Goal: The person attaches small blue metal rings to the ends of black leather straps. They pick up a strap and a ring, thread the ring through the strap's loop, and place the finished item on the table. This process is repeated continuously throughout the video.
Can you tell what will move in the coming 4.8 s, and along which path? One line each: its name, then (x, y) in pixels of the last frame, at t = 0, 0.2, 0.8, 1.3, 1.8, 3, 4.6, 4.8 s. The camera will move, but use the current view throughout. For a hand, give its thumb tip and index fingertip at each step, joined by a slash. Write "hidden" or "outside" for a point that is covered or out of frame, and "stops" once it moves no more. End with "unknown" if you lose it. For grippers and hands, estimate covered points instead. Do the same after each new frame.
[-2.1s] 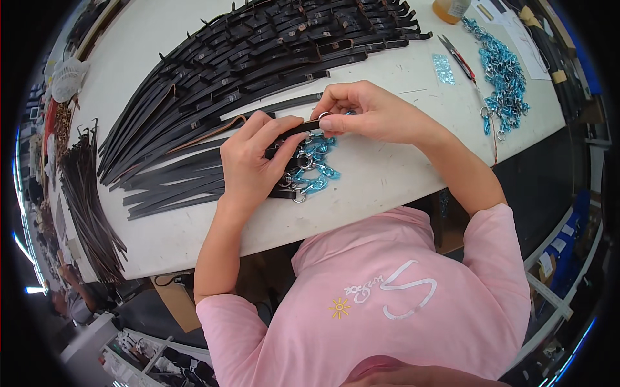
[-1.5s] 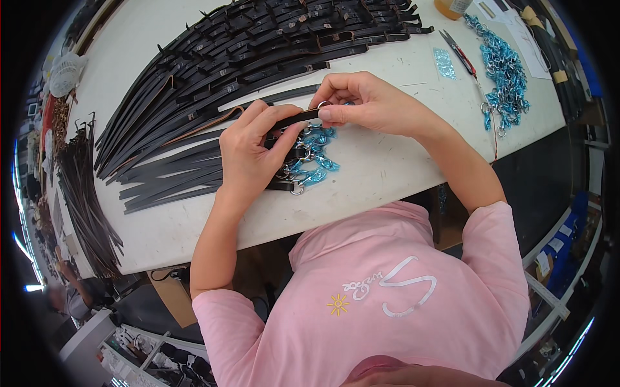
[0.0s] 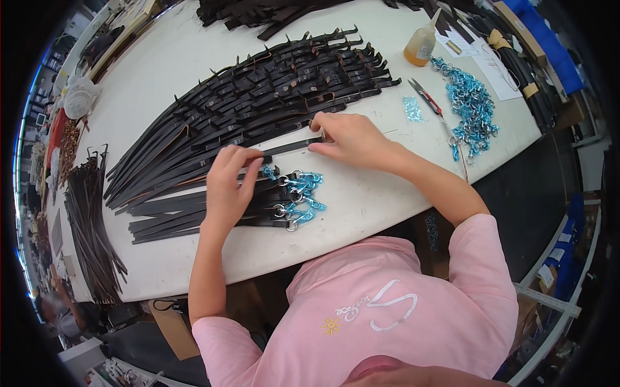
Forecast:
black leather strap: (269, 152) (287, 126) (273, 159) (228, 175) (175, 203) (266, 160) (267, 172) (266, 169)
left hand: (254, 160)/(256, 154) (292, 138)/(292, 111) (224, 193)/(217, 143) (237, 159)/(242, 145) (215, 154)/(221, 140) (283, 161)/(287, 173) (287, 165)/(287, 176) (285, 159)/(287, 173)
right hand: (318, 137)/(325, 131) (327, 105)/(335, 99) (324, 154)/(327, 149) (451, 105)/(458, 98) (453, 102)/(457, 98) (304, 161)/(294, 158) (296, 168)/(293, 169) (297, 166)/(290, 166)

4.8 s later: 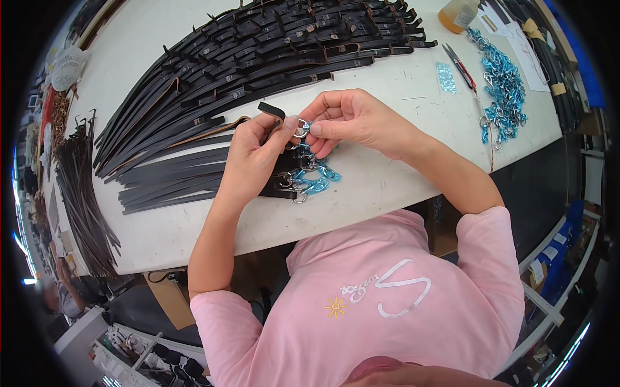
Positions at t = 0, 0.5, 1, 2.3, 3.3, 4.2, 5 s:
black leather strap: (271, 130) (285, 141) (280, 139) (278, 135) (290, 147) (291, 137) (295, 139)
blue clasp with metal ring: (303, 128) (313, 127) (311, 125) (313, 124) (311, 134) (329, 121) (332, 125)
left hand: (295, 118)/(296, 133) (292, 135)/(301, 119) (297, 135)/(299, 113) (305, 140)/(305, 115) (311, 153)/(311, 125) (303, 142)/(300, 128) (305, 143)/(302, 130)
right hand: (310, 128)/(301, 125) (317, 114)/(311, 118) (319, 129)/(311, 111) (325, 126)/(327, 117) (317, 143)/(316, 145) (317, 131)/(319, 134) (315, 135)/(319, 137)

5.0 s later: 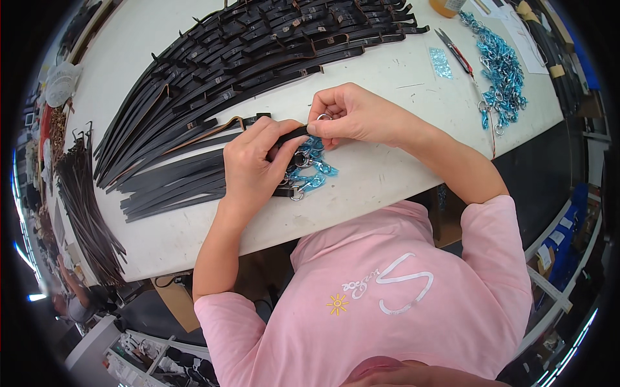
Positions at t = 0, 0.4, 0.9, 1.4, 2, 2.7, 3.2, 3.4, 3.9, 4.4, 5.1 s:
black leather strap: (288, 136) (287, 136) (286, 135) (286, 135) (273, 144) (291, 134) (290, 125) (287, 123) (288, 122) (288, 122) (298, 122)
blue clasp with metal ring: (325, 119) (325, 118) (318, 116) (319, 116) (331, 122) (324, 116) (319, 112) stops
left hand: (299, 139)/(294, 126) (298, 137)/(297, 124) (297, 137)/(293, 123) (299, 136)/(295, 124) (289, 137)/(289, 136) (285, 132)/(284, 133) (276, 125)/(277, 126) (273, 124)/(274, 124) (274, 125)/(275, 123) (275, 125)/(276, 123) (292, 122)/(296, 123)
right hand: (307, 131)/(313, 132) (303, 131)/(310, 131) (313, 124)/(312, 127) (314, 126)/(313, 127) (311, 135)/(317, 136) (307, 131)/(314, 131) (314, 116)/(307, 119) (316, 116)/(307, 115) (317, 116)/(308, 113) (317, 116)/(308, 113) (314, 120)/(313, 115)

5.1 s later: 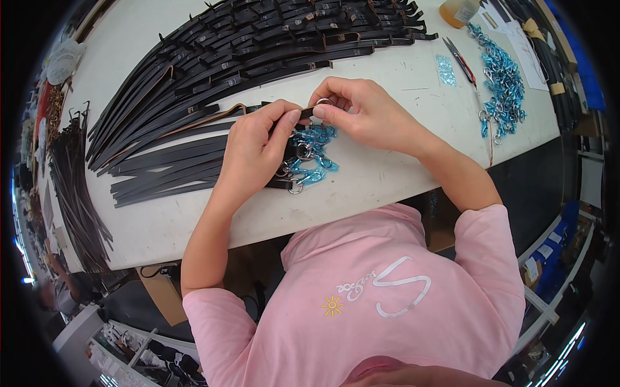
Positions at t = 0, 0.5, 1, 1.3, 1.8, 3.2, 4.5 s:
black leather strap: (302, 114) (304, 113) (304, 114) (305, 114) (305, 115) (237, 128) (237, 142)
blue clasp with metal ring: (325, 103) (326, 102) (326, 103) (326, 103) (325, 104) (333, 111) (328, 131)
left hand: (297, 113)/(300, 115) (296, 113)/(299, 117) (296, 113)/(299, 117) (295, 113)/(298, 118) (296, 114)/(298, 119) (218, 121)/(208, 145) (75, 170)/(63, 133)
right hand: (319, 113)/(318, 108) (318, 114)/(318, 110) (315, 115)/(317, 111) (314, 115)/(318, 111) (315, 115)/(319, 112) (311, 126)/(314, 124) (479, 78)/(475, 75)

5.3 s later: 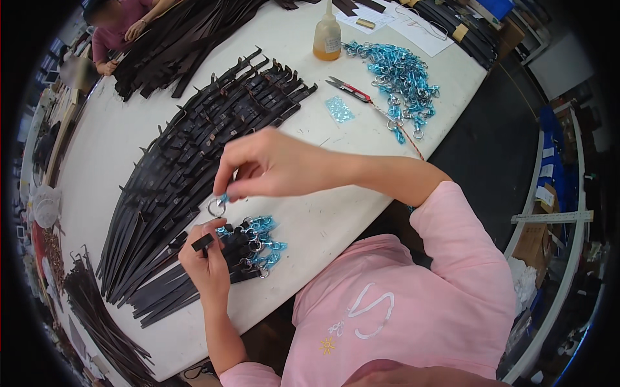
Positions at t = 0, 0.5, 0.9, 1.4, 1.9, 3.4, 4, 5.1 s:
black leather strap: (204, 250) (215, 228) (210, 225) (218, 231) (219, 233) (230, 227) (230, 221) (231, 221)
blue clasp with metal ring: (220, 203) (232, 212) (238, 221) (239, 221) (241, 219) (244, 208) stops
left hand: (212, 225)/(220, 227) (227, 221)/(232, 219) (225, 217)/(233, 222) (231, 220)/(231, 214) (234, 223)/(232, 216) (229, 226)/(237, 225) (232, 224)/(237, 223) (233, 222)/(239, 225)
right hand: (236, 194)/(225, 192) (238, 207)/(235, 205) (244, 214)/(238, 213) (239, 210)/(237, 207) (238, 220)/(236, 215) (244, 218)/(243, 213) (242, 214)/(244, 212) (241, 214)/(246, 216)

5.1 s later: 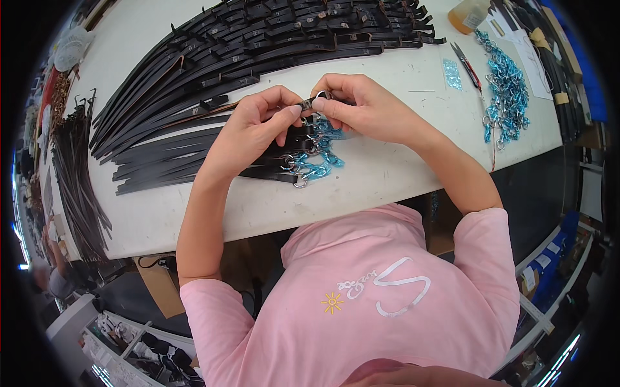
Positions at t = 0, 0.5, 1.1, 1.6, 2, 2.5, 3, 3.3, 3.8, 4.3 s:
black leather strap: (298, 106) (302, 107) (301, 109) (298, 114) (299, 111) (299, 110) (283, 115) (294, 109) (296, 113) (297, 119)
blue clasp with metal ring: (323, 97) (325, 98) (324, 99) (324, 102) (323, 102) (323, 102) (329, 100) (333, 102) (339, 102) (332, 107)
left hand: (300, 107)/(302, 116) (305, 109)/(305, 118) (300, 109)/(304, 116) (305, 110)/(304, 118) (307, 115)/(306, 120) (304, 113)/(303, 120) (300, 124)/(297, 112) (285, 118)/(287, 99) (276, 111)/(262, 109) (310, 126)/(308, 106)
right hand: (314, 105)/(314, 110) (316, 108)/(317, 112) (315, 110)/(316, 114) (315, 113)/(317, 115) (315, 112)/(317, 114) (315, 110)/(317, 117) (320, 111)/(316, 115) (333, 107)/(307, 102) (331, 108)/(325, 113) (321, 114)/(320, 119)

